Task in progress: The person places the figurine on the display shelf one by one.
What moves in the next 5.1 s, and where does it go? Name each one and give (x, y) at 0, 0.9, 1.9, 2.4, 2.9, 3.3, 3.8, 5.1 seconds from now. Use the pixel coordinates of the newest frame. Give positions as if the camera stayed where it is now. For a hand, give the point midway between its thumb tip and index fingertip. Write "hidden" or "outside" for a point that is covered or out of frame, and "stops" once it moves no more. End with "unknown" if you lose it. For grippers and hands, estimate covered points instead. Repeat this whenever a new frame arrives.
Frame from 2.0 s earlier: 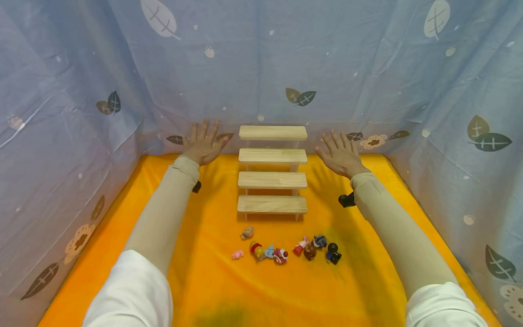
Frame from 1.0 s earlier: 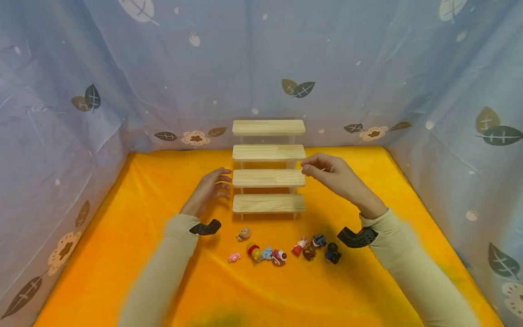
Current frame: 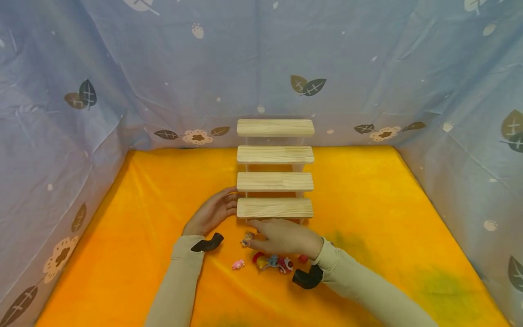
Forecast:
small beige figurine: (248, 240) (245, 241) (244, 243) (248, 235) (266, 217) (287, 200) (301, 190) (306, 203)
right hand: (246, 236) (245, 244) (242, 248) (243, 237) (265, 218) (287, 202) (301, 191) (306, 201)

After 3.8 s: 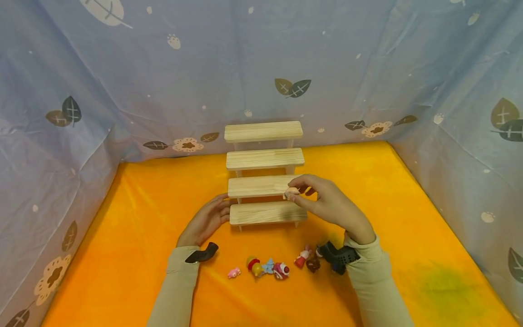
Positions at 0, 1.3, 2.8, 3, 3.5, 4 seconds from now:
small beige figurine: (291, 193) (298, 206) stops
right hand: (290, 195) (297, 204) (296, 205) (296, 206) (300, 203) (295, 198)

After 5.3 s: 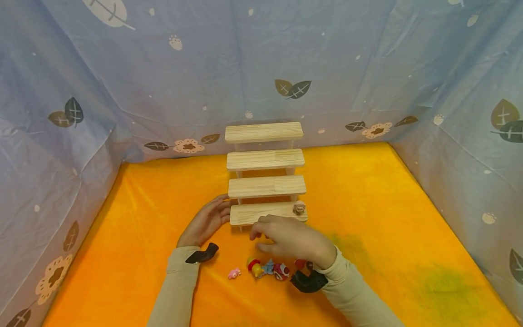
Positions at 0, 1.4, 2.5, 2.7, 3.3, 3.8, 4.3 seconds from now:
yellow Pooh figurine with red shirt: (256, 268) (255, 267) (249, 260) (248, 259) (251, 249) (255, 240) (258, 228)
right hand: (254, 247) (253, 280) (248, 269) (248, 267) (251, 251) (253, 241) (257, 228)

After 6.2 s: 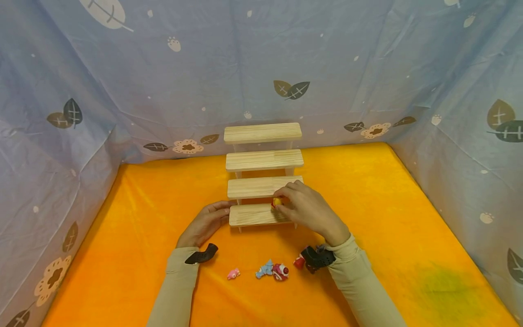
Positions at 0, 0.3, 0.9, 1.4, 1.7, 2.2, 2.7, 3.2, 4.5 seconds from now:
right hand: (276, 204) (276, 205) (276, 206) (276, 206) (277, 203) (265, 215) (255, 241) (254, 245) (320, 253)

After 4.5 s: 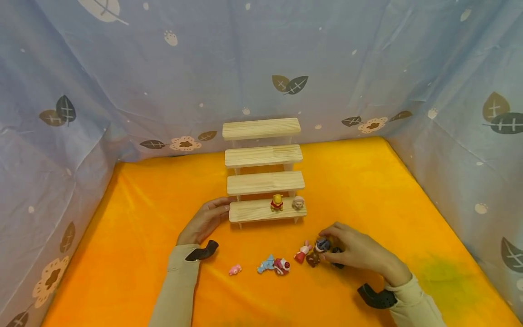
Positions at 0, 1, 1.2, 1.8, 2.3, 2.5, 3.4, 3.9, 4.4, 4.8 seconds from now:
blue-gray Eeyore figurine: (323, 244) (322, 241) (321, 239) (320, 237) (320, 235) (320, 234) (315, 247) (317, 239) (318, 236) (313, 234)
brown bear figurine: (313, 258) (313, 258) (313, 258) (313, 258) (313, 258) (313, 258) (319, 265) (329, 278) stops
right hand: (321, 247) (320, 246) (320, 241) (320, 236) (320, 233) (321, 231) (314, 248) (315, 240) (321, 235) (314, 235)

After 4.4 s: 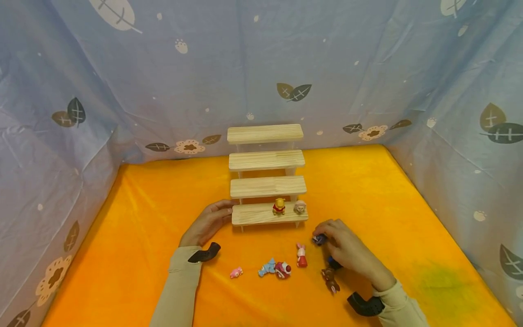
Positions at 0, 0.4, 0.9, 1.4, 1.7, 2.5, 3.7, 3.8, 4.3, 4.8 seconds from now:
blue-gray Eeyore figurine: (320, 239) (314, 237) (311, 236) (311, 232) (312, 229) (312, 226) (292, 200) (288, 198) (272, 191) (264, 193)
right hand: (322, 238) (315, 238) (311, 239) (312, 231) (314, 228) (316, 223) (296, 198) (293, 196) (276, 188) (267, 189)

